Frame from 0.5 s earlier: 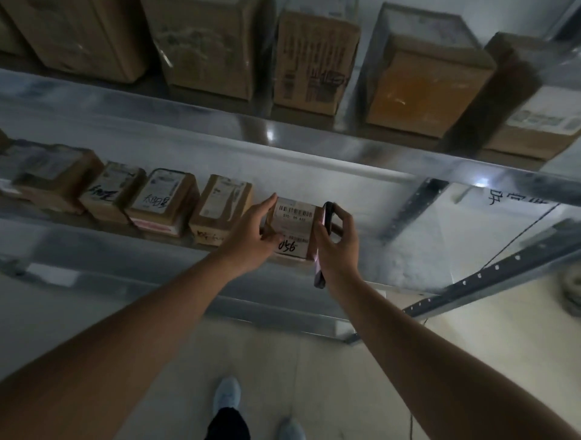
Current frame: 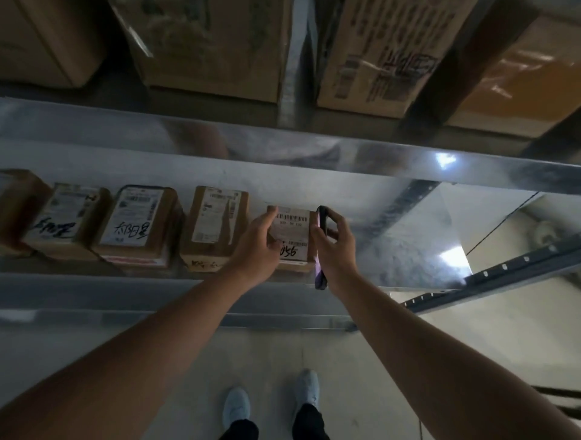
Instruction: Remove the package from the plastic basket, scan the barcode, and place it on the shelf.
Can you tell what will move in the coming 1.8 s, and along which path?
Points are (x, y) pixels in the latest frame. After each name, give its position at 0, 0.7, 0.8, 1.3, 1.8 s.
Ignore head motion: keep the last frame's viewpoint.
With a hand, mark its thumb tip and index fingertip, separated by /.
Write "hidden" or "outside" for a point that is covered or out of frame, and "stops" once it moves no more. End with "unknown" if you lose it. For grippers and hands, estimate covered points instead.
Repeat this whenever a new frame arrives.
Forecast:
small cardboard box with white label marked 950: (292, 239) (288, 237) (288, 237) (270, 229) (270, 229)
black smartphone: (321, 248) (319, 242) (323, 240) (375, 243) (419, 237)
left hand: (280, 244)/(273, 205) (280, 237)/(278, 207) (279, 238)/(279, 208) (345, 233)/(343, 200) (394, 250)/(387, 220)
right hand: (315, 226)/(324, 209) (313, 218)/(320, 206) (316, 214)/(323, 204) (373, 224)/(377, 205) (416, 235)/(421, 217)

